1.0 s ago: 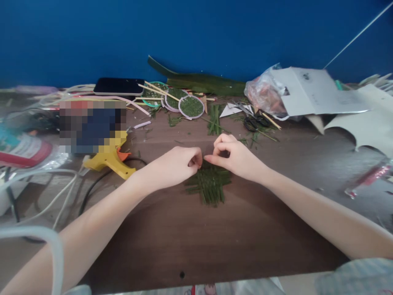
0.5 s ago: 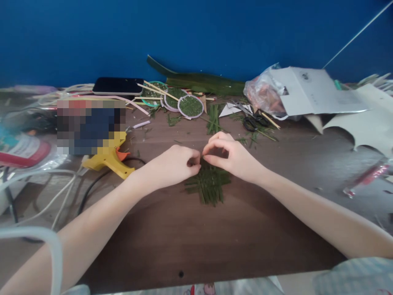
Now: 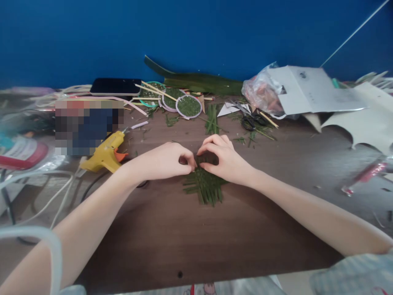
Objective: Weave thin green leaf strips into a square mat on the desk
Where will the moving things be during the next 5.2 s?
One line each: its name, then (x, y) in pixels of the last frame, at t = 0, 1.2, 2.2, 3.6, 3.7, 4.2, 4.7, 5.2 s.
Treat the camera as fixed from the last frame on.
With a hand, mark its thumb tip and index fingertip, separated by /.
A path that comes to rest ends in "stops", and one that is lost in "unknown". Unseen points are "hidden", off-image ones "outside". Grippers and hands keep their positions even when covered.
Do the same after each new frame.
left hand: (190, 169)/(192, 173) (189, 168)/(193, 172) (192, 165)/(193, 171) (192, 173)/(196, 164) (193, 176)/(196, 164) (193, 175)/(194, 163) (194, 175)/(196, 164) (195, 175)/(198, 163)
right hand: (204, 163)/(201, 158) (202, 162)/(205, 164) (203, 169)/(206, 170) (204, 164)/(204, 163) (203, 164)/(204, 163) (203, 164)/(205, 165) (205, 176)/(205, 179) (205, 178)/(207, 183)

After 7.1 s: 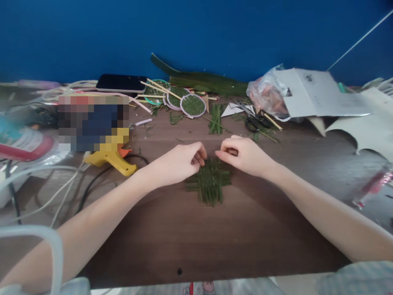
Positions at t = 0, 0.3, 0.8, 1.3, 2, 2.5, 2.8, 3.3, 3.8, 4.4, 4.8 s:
left hand: (196, 164)/(205, 162) (197, 164)/(203, 165) (203, 167)/(202, 168) (203, 164)/(198, 170) (198, 167)/(198, 172) (197, 167)/(197, 172) (198, 167)/(195, 173) (198, 165)/(199, 170) (197, 166)/(206, 168) (197, 166)/(205, 168) (193, 164)/(201, 164)
right hand: (217, 155)/(228, 160) (220, 164)/(232, 163) (215, 161)/(221, 162) (212, 151)/(207, 152) (210, 159)/(208, 160) (209, 161)/(209, 161) (208, 159)/(209, 162) (210, 168)/(212, 169) (212, 163)/(217, 155) (211, 161)/(210, 150) (212, 164)/(210, 166)

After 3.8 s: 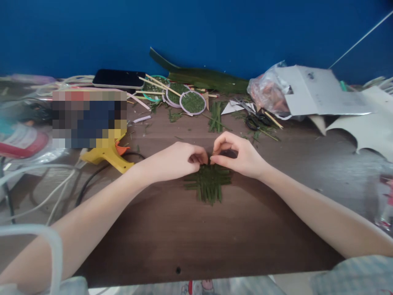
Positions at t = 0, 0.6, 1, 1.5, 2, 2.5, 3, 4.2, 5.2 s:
left hand: (196, 164)/(205, 166) (196, 164)/(204, 166) (193, 162)/(201, 162) (190, 163)/(198, 163) (192, 162)/(206, 165) (194, 160)/(207, 165) (209, 165)/(207, 167) (200, 165)/(201, 172) (203, 161)/(204, 168)
right hand: (211, 161)/(217, 153) (211, 159)/(210, 148) (212, 163)/(210, 164) (212, 163)/(208, 164) (215, 158)/(217, 157) (221, 163)/(229, 161) (209, 159)/(215, 162) (215, 161)/(212, 157) (212, 166)/(215, 163)

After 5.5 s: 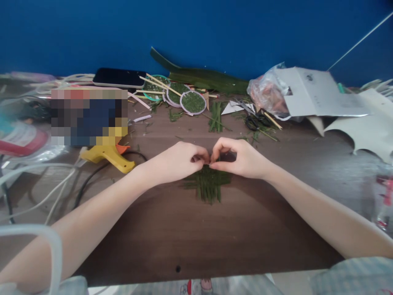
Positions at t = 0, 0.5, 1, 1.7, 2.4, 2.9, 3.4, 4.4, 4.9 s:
left hand: (201, 162)/(208, 167) (200, 164)/(211, 167) (204, 171)/(205, 162) (204, 172)/(206, 163) (203, 172)/(208, 164) (203, 172)/(211, 165) (216, 164)/(211, 165) (209, 163)/(207, 169) (209, 162)/(209, 168)
right hand: (212, 167)/(217, 161) (215, 154)/(223, 150) (217, 164)/(219, 162) (216, 165)/(217, 163) (217, 165)/(220, 165) (220, 160)/(219, 154) (215, 158)/(216, 152) (218, 165)/(219, 158) (220, 164)/(221, 165)

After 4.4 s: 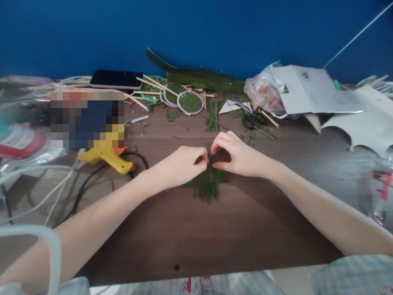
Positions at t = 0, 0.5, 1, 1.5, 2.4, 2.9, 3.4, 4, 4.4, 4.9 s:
left hand: (205, 162)/(204, 168) (206, 161)/(206, 167) (209, 158)/(209, 166) (204, 164)/(211, 168) (202, 165)/(208, 163) (202, 164)/(212, 161) (203, 164)/(213, 162) (210, 163)/(211, 166) (208, 164)/(208, 160) (206, 164)/(208, 160)
right hand: (215, 164)/(216, 157) (216, 163)/(218, 164) (214, 163)/(217, 165) (214, 167)/(218, 166) (214, 163)/(217, 162) (219, 157)/(220, 156) (222, 165)/(227, 164) (217, 162)/(219, 163) (216, 158)/(217, 160) (218, 164)/(216, 165)

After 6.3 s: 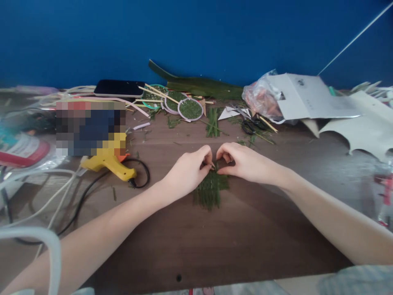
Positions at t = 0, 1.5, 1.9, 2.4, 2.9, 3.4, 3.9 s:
woven green leaf strip mat: (208, 182) (206, 183) (207, 183) (208, 177) (206, 175) stops
left hand: (207, 167)/(208, 166) (205, 171)/(214, 171) (205, 171)/(212, 170) (196, 165)/(208, 163) (197, 173)/(203, 165) stops
right hand: (219, 172)/(220, 162) (223, 170)/(227, 173) (218, 166)/(218, 165) (218, 159)/(217, 158) (211, 174)/(217, 169) (210, 177)/(212, 170) (210, 176)/(205, 174)

